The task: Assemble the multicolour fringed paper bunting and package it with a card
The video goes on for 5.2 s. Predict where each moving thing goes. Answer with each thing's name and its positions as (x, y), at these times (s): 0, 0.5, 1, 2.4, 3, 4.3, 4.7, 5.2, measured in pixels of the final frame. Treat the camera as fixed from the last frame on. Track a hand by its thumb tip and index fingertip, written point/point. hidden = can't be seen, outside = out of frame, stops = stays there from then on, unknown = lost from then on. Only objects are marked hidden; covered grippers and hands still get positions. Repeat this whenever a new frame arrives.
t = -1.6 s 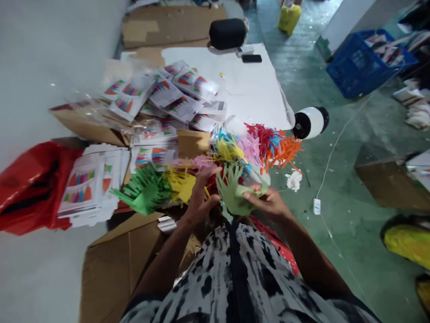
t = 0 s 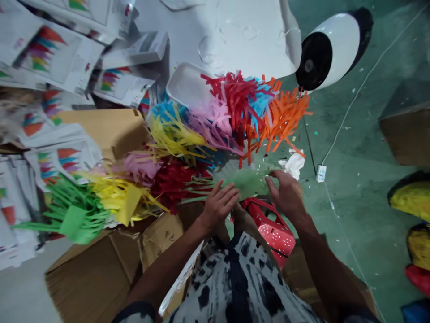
light green fringed paper tassel: (242, 183) (241, 183) (228, 185) (228, 179) (234, 178) (235, 181) (233, 183) (232, 184)
left hand: (234, 203)/(241, 199) (237, 198)/(245, 192) (200, 182)/(206, 163) (217, 183)/(215, 185) (225, 192)/(234, 180) (237, 204)/(240, 187) (231, 203)/(239, 193) (228, 202)/(234, 195)
right hand: (265, 179)/(265, 173) (250, 199)/(248, 184) (253, 192)/(244, 182) (240, 175)/(246, 182) (244, 173)/(249, 177) (259, 190)/(253, 178) (245, 196)/(236, 187) (244, 195)/(235, 192)

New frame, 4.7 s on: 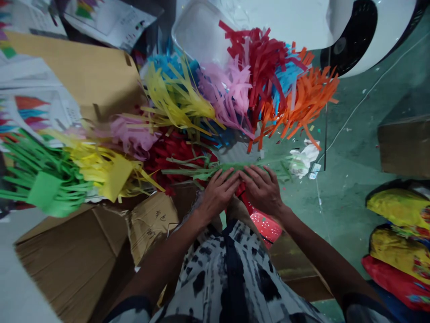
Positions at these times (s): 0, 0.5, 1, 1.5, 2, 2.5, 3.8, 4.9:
left hand: (233, 188)/(244, 179) (231, 188)/(238, 181) (226, 173)/(223, 175) (230, 174)/(233, 167) (230, 181)/(237, 172) (233, 179)/(237, 171) (226, 167)/(223, 167) (238, 174)/(239, 170)
right hand: (250, 183)/(242, 173) (248, 182)/(240, 178) (249, 172)/(252, 173) (249, 169)/(254, 171) (246, 183)/(240, 169) (247, 178)/(242, 164) (249, 162)/(253, 163) (253, 171)/(248, 164)

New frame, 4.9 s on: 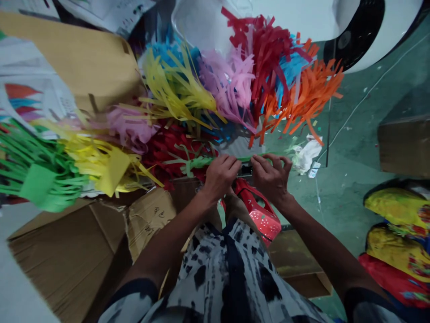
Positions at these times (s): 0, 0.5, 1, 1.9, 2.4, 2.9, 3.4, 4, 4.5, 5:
light green fringed paper tassel: (243, 160) (240, 160) (239, 161) (242, 161) (240, 170) (242, 175) (284, 247) outside hidden hidden
left hand: (239, 169)/(240, 165) (238, 162)/(237, 160) (233, 161)/(228, 160) (229, 162)/(235, 157) (235, 179)/(240, 173) (243, 188)/(243, 182) (329, 273)/(293, 233) unknown
right hand: (255, 166)/(249, 160) (246, 160)/(244, 159) (249, 157)/(250, 160) (251, 157)/(251, 156) (245, 171)/(240, 169) (247, 181)/(240, 177) (318, 217)/(298, 227) (400, 313)/(363, 298) (306, 255)/(278, 232) unknown

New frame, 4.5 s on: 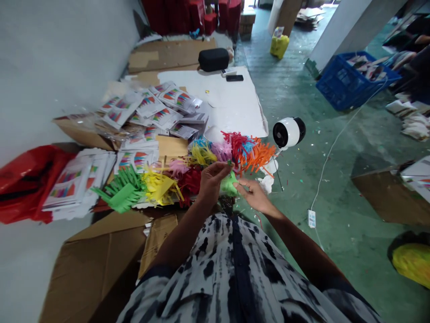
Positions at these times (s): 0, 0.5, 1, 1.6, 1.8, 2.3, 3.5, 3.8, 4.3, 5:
light green fringed paper tassel: (229, 182) (223, 181) (200, 168) (193, 160) (195, 159) (215, 170) (236, 185) (236, 188) (237, 196) (217, 193)
thin white tie: hidden hidden hidden (216, 136) (212, 134) (211, 160) (236, 176) (236, 181) (237, 181) hidden
left hand: (231, 168)/(227, 167) (229, 165)/(227, 167) (194, 147)/(195, 149) (187, 139)/(187, 143) (188, 138)/(188, 142) (209, 155)/(208, 159) (236, 180)/(234, 182) (238, 184)/(230, 178) (237, 190)/(238, 199) (204, 190)/(210, 195)
right hand: (235, 185)/(232, 188) (229, 159)/(227, 161) (211, 135)/(212, 138) (213, 134)/(215, 136) (210, 134)/(211, 137) (210, 163)/(208, 164) (238, 177)/(237, 180) (236, 183)/(235, 184) (240, 183)/(242, 188) (207, 183)/(210, 187)

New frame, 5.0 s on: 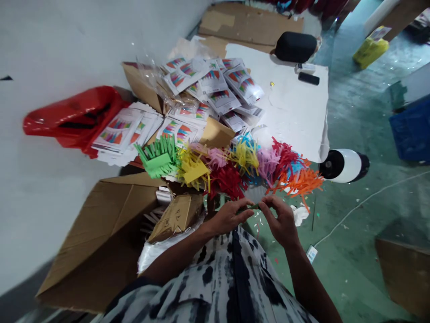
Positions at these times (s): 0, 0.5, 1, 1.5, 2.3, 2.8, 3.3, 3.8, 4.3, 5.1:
light green fringed paper tassel: (253, 207) (235, 196) (246, 151) stops
left hand: (255, 211)/(254, 215) (232, 194)/(232, 191) (156, 165)/(153, 159) (153, 162)/(156, 166) (151, 169)/(148, 170) unknown
right hand: (260, 204)/(259, 208) (234, 186)/(237, 189) (248, 172)/(260, 166) (184, 163)/(181, 158) (164, 164)/(164, 165) (167, 164)/(167, 164) (166, 164)/(167, 165) (165, 164)/(165, 165) (163, 166)/(161, 164) (147, 158)/(147, 160)

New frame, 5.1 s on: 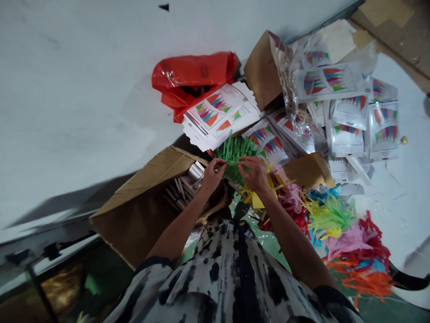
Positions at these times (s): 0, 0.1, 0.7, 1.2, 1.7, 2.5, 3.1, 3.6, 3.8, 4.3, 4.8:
stack of green fringed paper: (234, 156) (234, 154) (237, 171) (244, 170) (235, 155) stops
light green fringed paper sheet: (234, 170) (235, 167) (271, 159) (287, 153) (363, 158) (406, 274) outside outside outside (317, 264) (310, 264)
left hand: (227, 165)/(225, 164) (228, 166)/(224, 161) (232, 159)/(233, 155) (239, 166)/(245, 161) (217, 148)/(219, 144) (353, 235)/(367, 228) outside outside outside (309, 261)/(317, 248) (298, 266)/(311, 264)
right hand: (240, 165)/(236, 166) (242, 162)/(238, 163) (295, 150)/(290, 151) (311, 145)/(303, 146) (415, 167)/(399, 166) outside/(426, 293) outside outside outside (325, 270)/(326, 270) (336, 290)/(341, 280)

